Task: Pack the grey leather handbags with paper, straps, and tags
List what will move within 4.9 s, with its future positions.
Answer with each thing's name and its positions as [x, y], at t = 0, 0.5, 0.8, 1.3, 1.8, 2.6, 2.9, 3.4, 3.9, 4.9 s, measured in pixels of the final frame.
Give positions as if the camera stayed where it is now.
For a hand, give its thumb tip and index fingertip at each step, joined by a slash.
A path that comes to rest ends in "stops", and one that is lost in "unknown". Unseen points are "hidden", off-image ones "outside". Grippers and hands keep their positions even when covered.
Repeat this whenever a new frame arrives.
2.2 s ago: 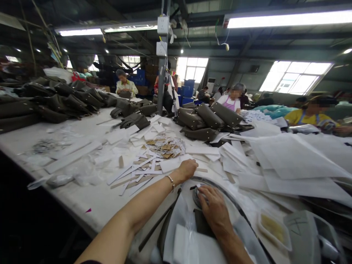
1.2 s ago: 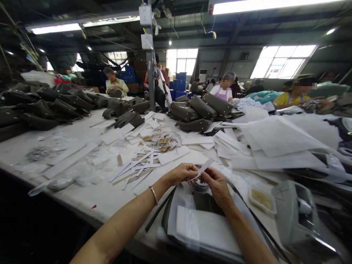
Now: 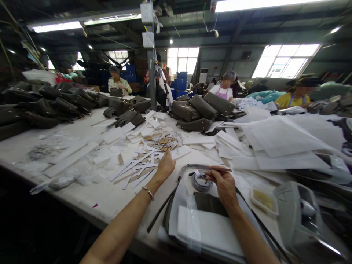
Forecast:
coiled grey strap: [201, 181] [202, 177] [200, 175] [201, 176] [201, 179] [200, 178] [204, 180] [201, 184] [200, 183] [190, 174]
white and brown paper strip: [219, 169] [220, 167] [211, 170] [204, 169] [202, 170] [202, 169] [204, 174] [198, 179] [198, 177] [192, 167]
left hand: [177, 158]/[175, 150] [197, 174]/[199, 170] [196, 175]/[196, 163] [198, 171]/[199, 170] [202, 162]/[198, 172] [203, 167]/[203, 170] [206, 175]/[204, 177] [200, 185]/[198, 178] [196, 183]/[197, 177] [192, 169]/[190, 166]
right hand: [211, 168]/[211, 168] [215, 166]/[217, 168] [207, 168]/[208, 170] [206, 176]/[203, 176] [209, 173]/[206, 176] [204, 171]/[203, 172] [203, 182]/[202, 177] [201, 181]/[202, 183] [202, 178]/[201, 178] [276, 198]/[271, 191]

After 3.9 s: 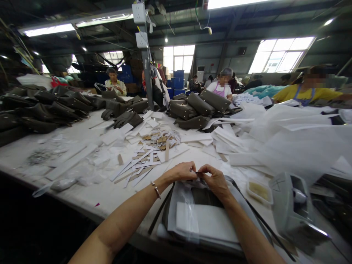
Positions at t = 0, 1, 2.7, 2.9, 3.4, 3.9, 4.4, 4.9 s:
coiled grey strap: [196, 177] [187, 169] hidden [194, 168] [194, 168] [193, 175] [196, 172] [202, 176]
white and brown paper strip: [196, 172] [189, 163] hidden [197, 165] [195, 166] hidden hidden hidden
piece of clear tape: hidden hidden [282, 222] [237, 192] [196, 172] hidden hidden hidden
left hand: [194, 178]/[195, 173] [190, 165]/[188, 163] unknown
right hand: [199, 173]/[199, 174] [268, 187]/[263, 181] [288, 222]/[284, 227] [238, 193]/[236, 199] [197, 169]/[200, 175] [199, 170]/[193, 163] [197, 166]/[198, 166] [201, 170]/[201, 172]

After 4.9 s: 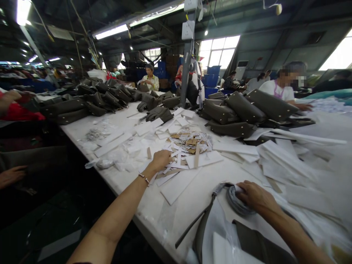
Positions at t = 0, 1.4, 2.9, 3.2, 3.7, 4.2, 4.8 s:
brown hang tag with string: hidden [201, 195] [245, 233] [253, 238] [249, 235] [257, 238] outside
left hand: [173, 157]/[171, 159] [220, 169]/[212, 171] [235, 176]/[234, 181] [227, 181]/[229, 189] [250, 230]/[254, 230] [255, 229]/[262, 230] outside
right hand: [240, 192]/[238, 193] [238, 184]/[231, 173] [244, 221]/[237, 207] [259, 219]/[246, 215] [267, 225]/[265, 231] [271, 226]/[265, 224] [283, 234]/[272, 235]

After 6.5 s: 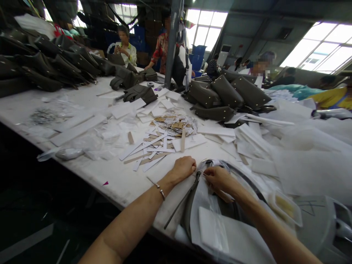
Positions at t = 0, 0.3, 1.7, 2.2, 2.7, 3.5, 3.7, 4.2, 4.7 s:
grey handbag wrapped in white foam: [227, 219] [227, 219] [227, 219] [227, 219] [227, 219] [227, 219] [227, 219] [227, 219] [232, 234]
brown hang tag with string: [224, 197] hidden hidden hidden hidden hidden hidden hidden [180, 194]
left hand: [193, 167]/[195, 169] [200, 170]/[204, 168] [207, 160]/[201, 163] unknown
right hand: [210, 178]/[205, 180] [201, 172]/[204, 177] [209, 158]/[208, 157] [205, 154]/[204, 156] [194, 169]/[198, 166] [201, 162]/[202, 161] [198, 164]/[197, 160] [236, 176]/[231, 177] outside

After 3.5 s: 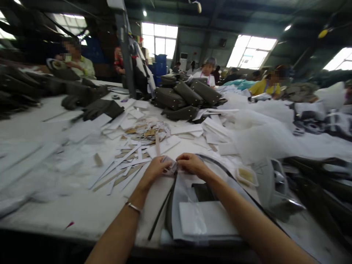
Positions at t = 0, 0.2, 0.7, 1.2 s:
grey handbag wrapped in white foam: [205, 207] [205, 207] [205, 207] [211, 217]
left hand: [173, 162]/[171, 165] [169, 160]/[169, 163] [176, 175]/[178, 183] [181, 174]/[171, 178]
right hand: [175, 163]/[175, 161] [172, 165]/[172, 162] [200, 166]/[198, 168] [259, 251]/[237, 250]

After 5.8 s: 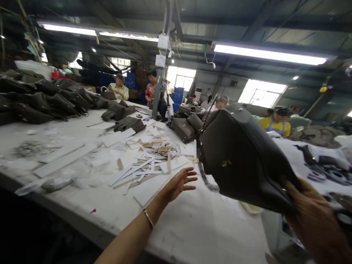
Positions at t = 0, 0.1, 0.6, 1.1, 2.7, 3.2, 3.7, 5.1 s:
grey leather handbag with gold clasp: [242, 158] [233, 170] [207, 212] [201, 209] stops
white foam sheet: hidden hidden hidden hidden [239, 172] [238, 175] [260, 184] [172, 185]
left hand: [188, 169]/[195, 170] [194, 168]/[201, 168] [203, 193]/[204, 177] [197, 239]/[207, 215] unknown
right hand: [272, 184]/[266, 170] [259, 197]/[254, 190] outside [226, 248]/[215, 217] [226, 209]/[220, 208] [248, 181]/[246, 178] [234, 176]/[229, 175] [178, 199]/[178, 199]

